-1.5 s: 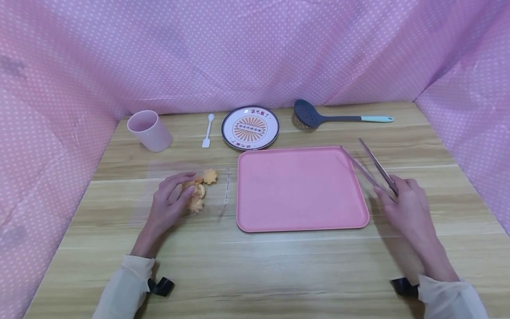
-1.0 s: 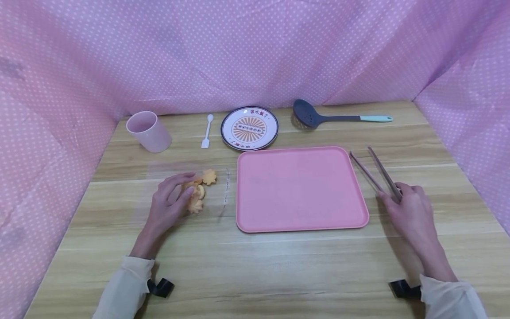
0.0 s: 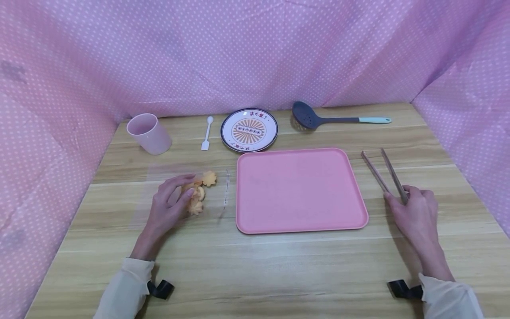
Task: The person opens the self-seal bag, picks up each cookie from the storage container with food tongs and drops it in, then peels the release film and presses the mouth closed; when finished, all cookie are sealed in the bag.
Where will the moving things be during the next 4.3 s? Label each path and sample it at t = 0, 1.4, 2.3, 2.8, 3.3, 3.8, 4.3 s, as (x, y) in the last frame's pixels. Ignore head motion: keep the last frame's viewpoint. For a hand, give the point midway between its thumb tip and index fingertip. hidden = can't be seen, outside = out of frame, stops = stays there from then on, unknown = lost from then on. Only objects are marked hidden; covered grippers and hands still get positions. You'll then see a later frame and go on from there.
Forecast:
left hand: (189, 188) (190, 189) (190, 189) (191, 189) (194, 188) (194, 188) (199, 174)
right hand: (399, 194) (275, 204) (209, 220) (204, 222) stops

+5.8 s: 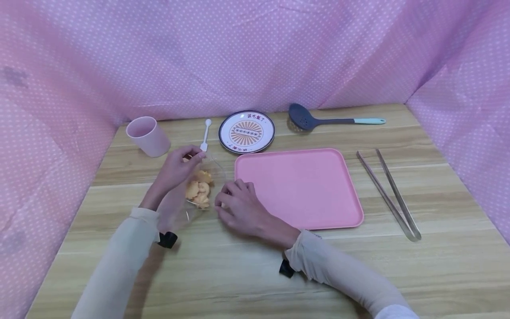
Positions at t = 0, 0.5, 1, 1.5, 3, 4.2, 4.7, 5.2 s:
clear self-seal bag of cookies: (194, 188) (200, 182) (209, 173) (222, 173) (253, 187) (256, 182) stops
thin release film strip: hidden (209, 159) (214, 142) (230, 133) hidden hidden hidden hidden
left hand: (200, 155) (175, 144) (161, 135) (178, 133) (244, 147) (249, 143) (250, 143) (254, 141)
right hand: (213, 211) (230, 195) (258, 173) (277, 160) (246, 139) (251, 136) (256, 132) (259, 131)

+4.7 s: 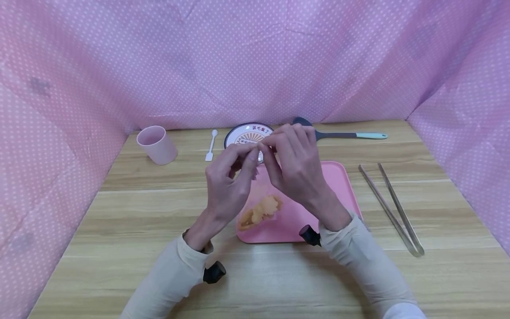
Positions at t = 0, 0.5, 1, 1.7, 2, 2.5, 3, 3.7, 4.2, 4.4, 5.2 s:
clear self-seal bag of cookies: (262, 190) (262, 189) (265, 188) (262, 192) (265, 192) (267, 190) (268, 186) (259, 176) (260, 180) (256, 178) (253, 176)
thin release film strip: hidden hidden hidden hidden hidden hidden hidden (308, 134) (332, 136) (338, 136) (358, 140)
left hand: (256, 152) (260, 150) (258, 149) (261, 146) (264, 148) (266, 149) (265, 149) (238, 141) (230, 141) (226, 141) (216, 137)
right hand: (262, 142) (265, 141) (268, 139) (265, 141) (269, 146) (277, 141) (287, 137) (339, 122) (371, 125) (379, 126) (408, 131)

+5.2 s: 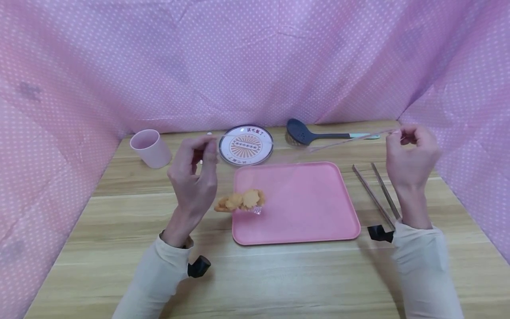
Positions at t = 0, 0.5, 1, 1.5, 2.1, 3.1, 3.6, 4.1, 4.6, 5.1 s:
clear self-seal bag of cookies: (247, 177) (249, 177) (238, 181) (240, 181) (239, 180) (252, 179) (253, 180) (258, 178) (261, 177) (264, 179)
thin release film strip: (350, 141) (354, 141) (380, 172) (366, 182) (358, 191) (359, 193) (359, 195) (359, 195) hidden hidden
left hand: (210, 140) (212, 139) (210, 140) (211, 142) (214, 141) (227, 140) (228, 140) (205, 138) stops
right hand: (398, 131) (402, 134) (406, 142) (384, 166) (383, 174) (298, 166) (291, 165) (315, 159) (318, 152) (320, 148)

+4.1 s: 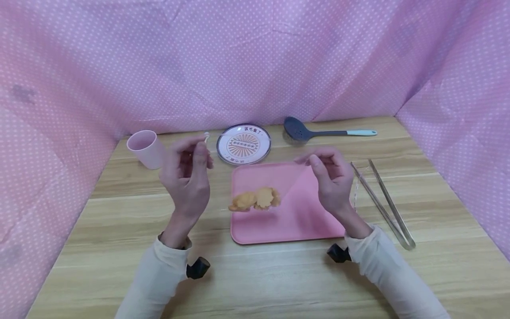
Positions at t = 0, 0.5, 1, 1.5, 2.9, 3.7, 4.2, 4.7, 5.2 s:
clear self-seal bag of cookies: (254, 177) (257, 177) (260, 178) (266, 178) (268, 182) (278, 180) stops
left hand: (200, 139) (199, 139) (199, 141) (203, 141) (200, 154) (213, 155) (220, 150) (229, 162) (227, 157)
right hand: (311, 157) (313, 150) (316, 147) (323, 145) (316, 155) (323, 147) stops

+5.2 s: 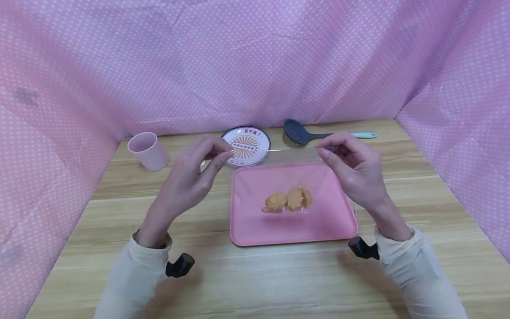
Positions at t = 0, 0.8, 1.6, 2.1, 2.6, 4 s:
clear self-seal bag of cookies: (280, 180) (261, 176) (256, 187) (260, 190) (256, 188) (246, 185)
left hand: (226, 158) (237, 141) (247, 156) (245, 165) (225, 162) (204, 157)
right hand: (320, 149) (307, 150) (254, 167) (259, 175) (282, 177) (297, 181)

